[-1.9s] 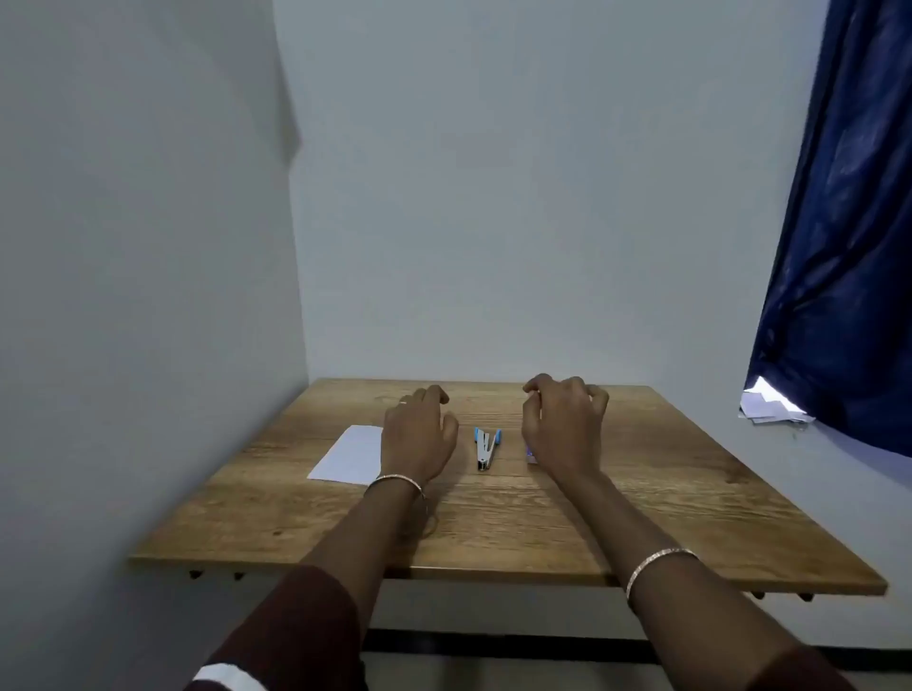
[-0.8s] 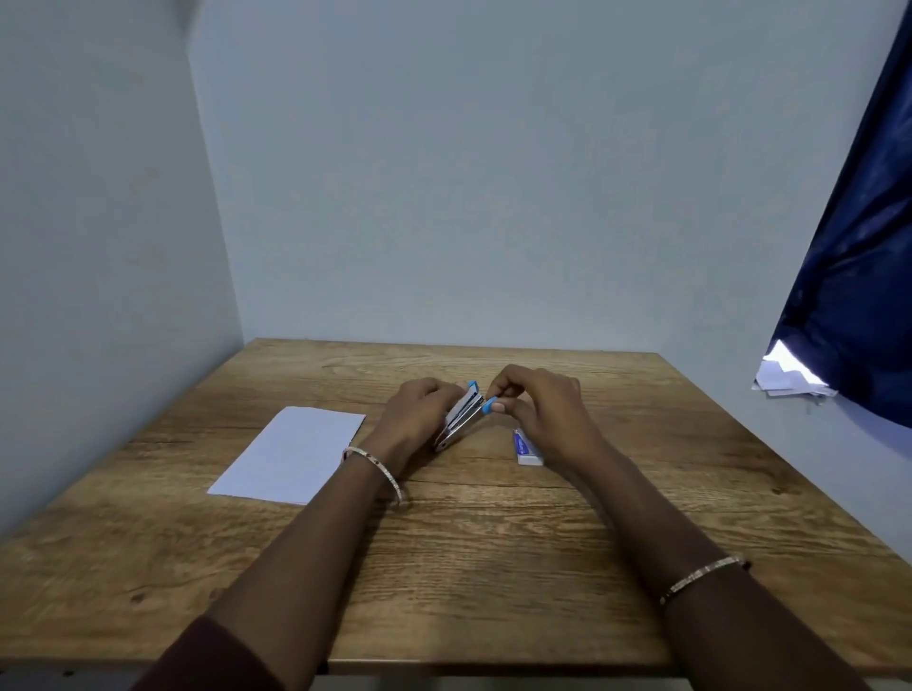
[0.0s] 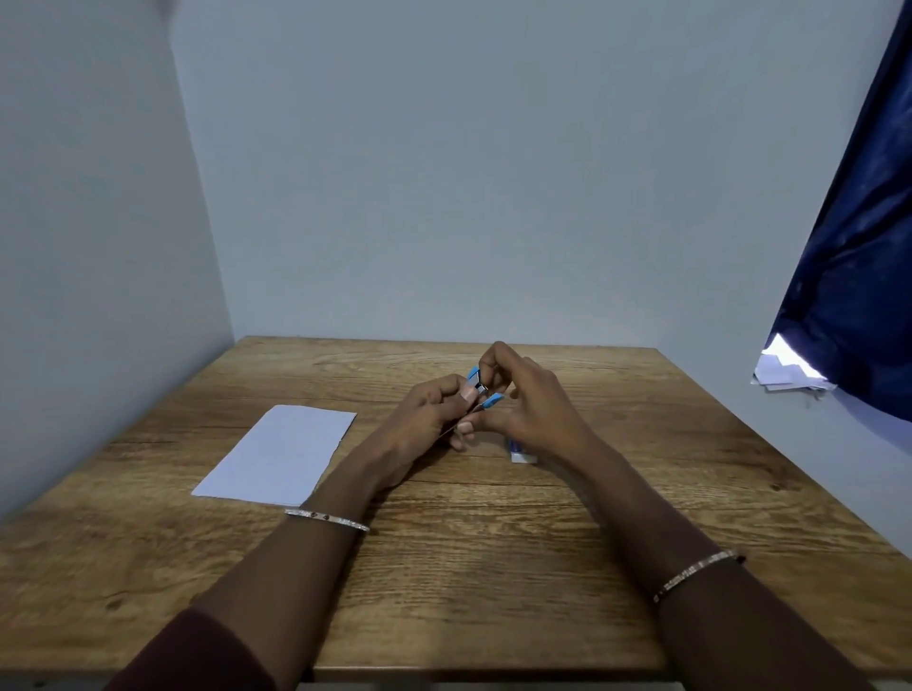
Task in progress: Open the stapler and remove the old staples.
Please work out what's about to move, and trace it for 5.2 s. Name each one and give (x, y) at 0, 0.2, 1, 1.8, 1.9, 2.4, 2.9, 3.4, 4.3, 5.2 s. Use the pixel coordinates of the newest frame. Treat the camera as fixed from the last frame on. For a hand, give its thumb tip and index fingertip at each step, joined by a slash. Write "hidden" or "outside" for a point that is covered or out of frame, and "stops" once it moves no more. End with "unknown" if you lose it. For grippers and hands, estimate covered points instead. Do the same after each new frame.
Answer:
blue and silver stapler: (469, 406) (467, 407) (463, 402) (486, 373) (495, 382) (455, 426) (449, 421) (454, 427) (445, 423) (442, 424)
left hand: (477, 386)/(483, 409) (473, 387)/(479, 409) (457, 372)/(470, 395) (431, 347)/(476, 359) (425, 337)/(486, 371) (465, 371)/(487, 402) (455, 360)/(477, 390) (465, 365)/(480, 404) (450, 364)/(474, 399) (445, 367)/(472, 404)
right hand: (458, 428)/(485, 386) (453, 424)/(483, 386) (447, 418)/(482, 384) (528, 365)/(528, 349) (531, 364)/(530, 344) (476, 374)/(484, 356) (473, 368)/(469, 363) (477, 369)/(476, 368) (457, 394)/(469, 377) (452, 400)/(454, 380)

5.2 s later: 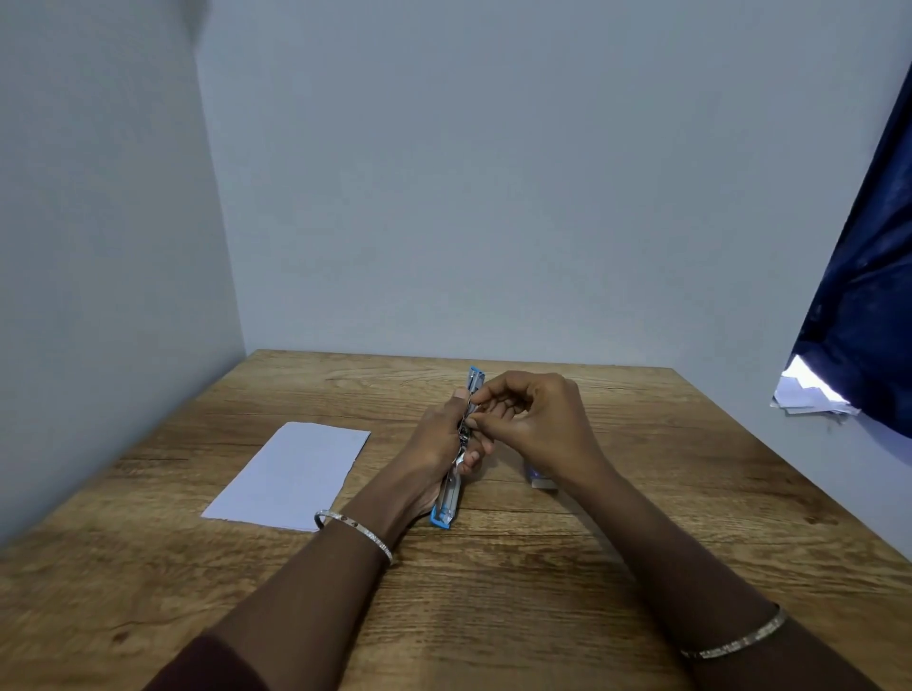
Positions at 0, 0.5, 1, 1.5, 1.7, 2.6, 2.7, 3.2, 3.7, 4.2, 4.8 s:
blue and silver stapler: (460, 447) (468, 444) (474, 441) (472, 445) (471, 445) (463, 441) (462, 441) (456, 448) (453, 442) (434, 436) (457, 423)
left hand: (463, 388)/(491, 427) (478, 383)/(500, 416) (486, 382)/(503, 412) (485, 386)/(497, 410) (484, 386)/(499, 409) (475, 377)/(494, 403) (473, 377)/(491, 410) (463, 386)/(476, 429) (463, 378)/(476, 412) (477, 395)/(472, 428) (494, 385)/(486, 422)
right hand: (471, 422)/(474, 403) (485, 402)/(495, 391) (489, 406)/(505, 389) (490, 412)/(501, 398) (490, 405)/(501, 394) (493, 400)/(494, 404) (491, 394)/(485, 401) (470, 424)/(482, 417) (481, 422)/(477, 408) (491, 430)/(467, 423) (487, 431)/(479, 420)

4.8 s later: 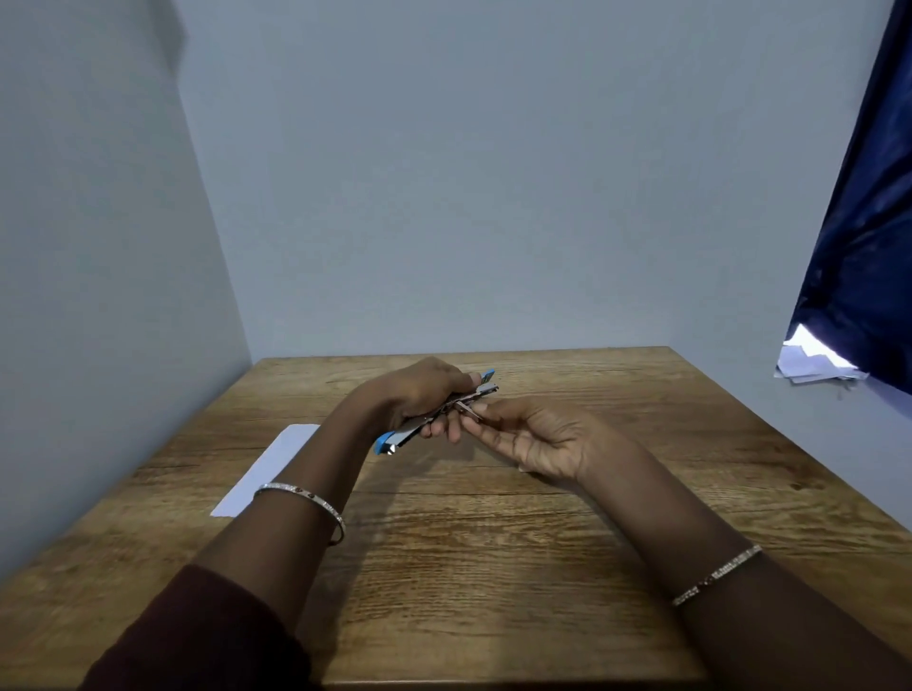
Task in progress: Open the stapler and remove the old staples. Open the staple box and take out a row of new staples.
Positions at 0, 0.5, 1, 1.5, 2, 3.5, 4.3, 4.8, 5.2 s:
blue and silver stapler: (437, 415) (432, 421) (426, 421) (423, 426) (437, 433) (443, 453) stops
blue and white staple box: (520, 453) (520, 453) (520, 453) (520, 453) (520, 453) (498, 402) (467, 362) (461, 358) (461, 357)
short piece of old staples: hidden hidden (503, 394) hidden hidden hidden hidden (530, 421) (530, 421)
left hand: (478, 375)/(471, 412) (465, 374)/(473, 405) (449, 365)/(481, 386) (458, 381)/(464, 392) (458, 386)/(479, 405) (424, 368)/(425, 374) (459, 351)/(461, 357) (454, 356)/(465, 352) (458, 350)/(457, 355)
right hand: (472, 420)/(464, 410) (487, 421)/(474, 408) (508, 401)/(503, 390) (520, 422)/(522, 412) (535, 431)/(540, 420) (501, 434)/(500, 381) (481, 397)/(485, 362) (493, 380)/(493, 369) (501, 383)/(494, 377)

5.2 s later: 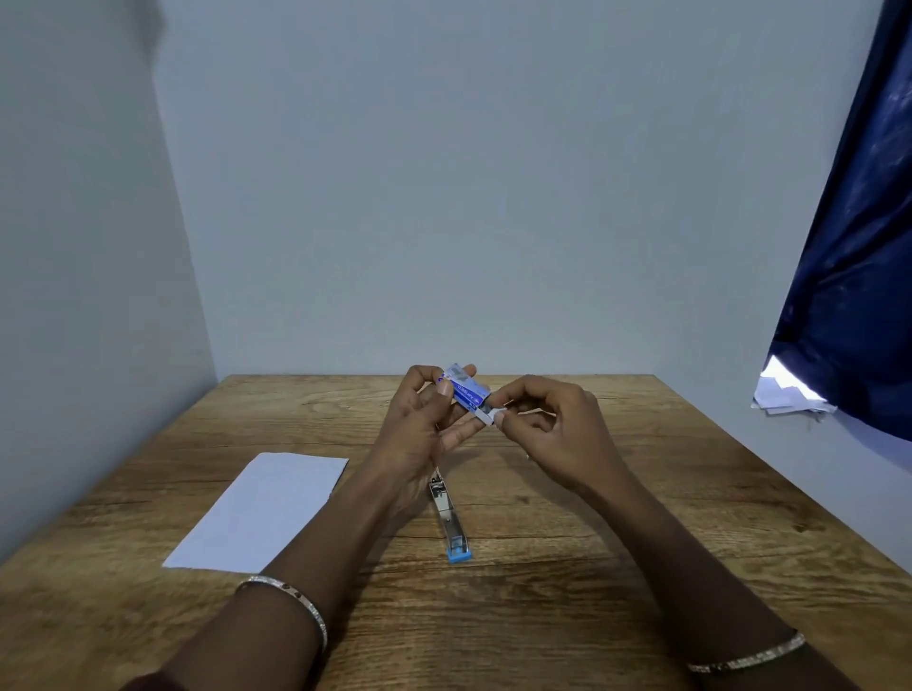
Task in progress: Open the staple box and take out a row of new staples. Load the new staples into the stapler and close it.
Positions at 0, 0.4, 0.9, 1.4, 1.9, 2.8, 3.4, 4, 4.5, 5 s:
blue and silver stapler: (439, 492) (439, 492) (439, 492) (439, 492) (439, 492) (439, 492) (439, 492) (439, 492) (440, 497) (462, 477)
blue and white staple box: (467, 390) (483, 400) (470, 401) (467, 392) (469, 393) (481, 401) (506, 421) (519, 471) stops
left hand: (455, 378)/(454, 384) (470, 389)/(469, 394) (451, 396)/(460, 388) (446, 389)/(457, 379) (454, 381)/(454, 371) (470, 387)/(462, 387) (457, 377)/(452, 380) (404, 415)/(402, 416) (404, 415)/(404, 417) (436, 407)/(440, 433)
right hand: (500, 415)/(493, 409) (502, 415)/(504, 418) (497, 398)/(496, 401) (524, 379)/(538, 366) (496, 404)/(491, 393) (497, 405)/(497, 410) (516, 429)/(532, 435) (484, 438)/(510, 423) (434, 460)/(427, 447) (459, 428)/(453, 427)

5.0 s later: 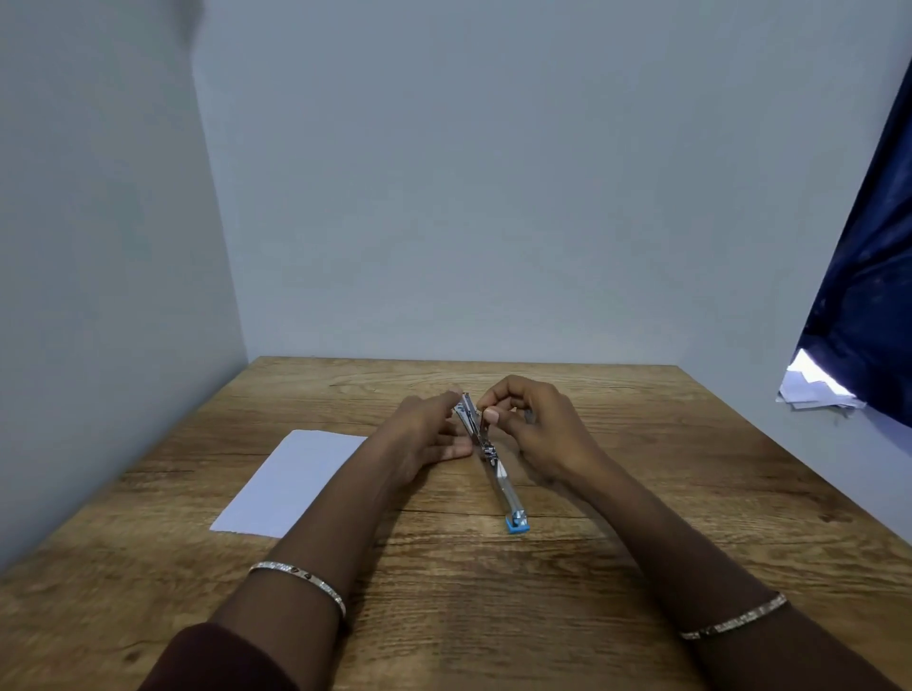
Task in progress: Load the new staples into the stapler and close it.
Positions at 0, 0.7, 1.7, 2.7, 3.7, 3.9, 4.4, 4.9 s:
blue and silver stapler: (490, 456) (491, 438) (498, 428) (504, 456) (508, 449) (509, 449) (513, 443) (516, 444)
strip of new staples: hidden hidden hidden (494, 401) (500, 397) (510, 383) (503, 397) (507, 391)
left hand: (462, 391)/(465, 416) (467, 375)/(507, 392) (494, 371)/(511, 385) (486, 395)/(513, 412) (493, 402)/(507, 414) (494, 397)/(508, 409) (494, 393)/(509, 401) (498, 390)/(517, 399)
right hand: (485, 411)/(480, 410) (487, 422)/(481, 397) (556, 387)/(555, 373) (506, 405)/(498, 393) (516, 396)/(508, 387) (522, 383)/(515, 375) (518, 395)/(508, 391) (519, 387)/(510, 382)

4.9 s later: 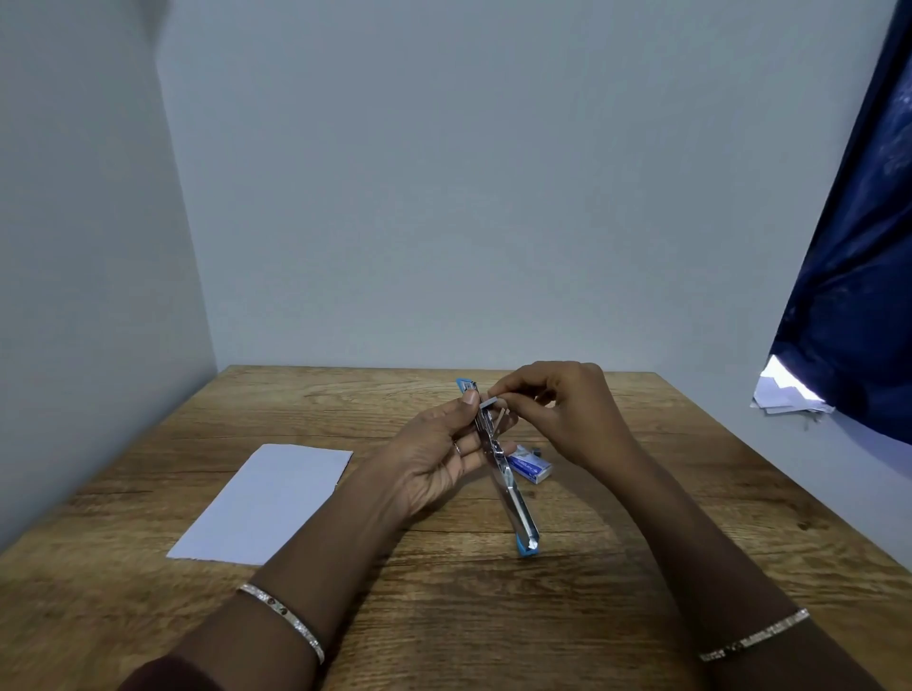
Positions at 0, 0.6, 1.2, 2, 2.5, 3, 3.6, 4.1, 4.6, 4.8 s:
strip of new staples: (489, 402) (490, 417) (486, 413) (478, 417) (479, 412) (482, 408) (486, 414) (486, 418) (499, 398) (500, 393)
left hand: (479, 400)/(498, 409) (483, 407)/(497, 420) (481, 410)/(494, 421) (475, 413)/(489, 422) (475, 411)/(490, 422) (474, 410)/(490, 420) (473, 411)/(488, 419) (475, 413)/(488, 420) (492, 407)/(499, 415) (499, 407)/(504, 416)
right hand: (500, 397)/(491, 392) (508, 414)/(491, 405) (497, 408)/(490, 402) (490, 414)/(481, 411) (491, 411)/(485, 412) (496, 406)/(492, 410) (494, 408)/(489, 411) (497, 411)/(491, 412) (508, 385)/(499, 384) (507, 378)/(497, 378)

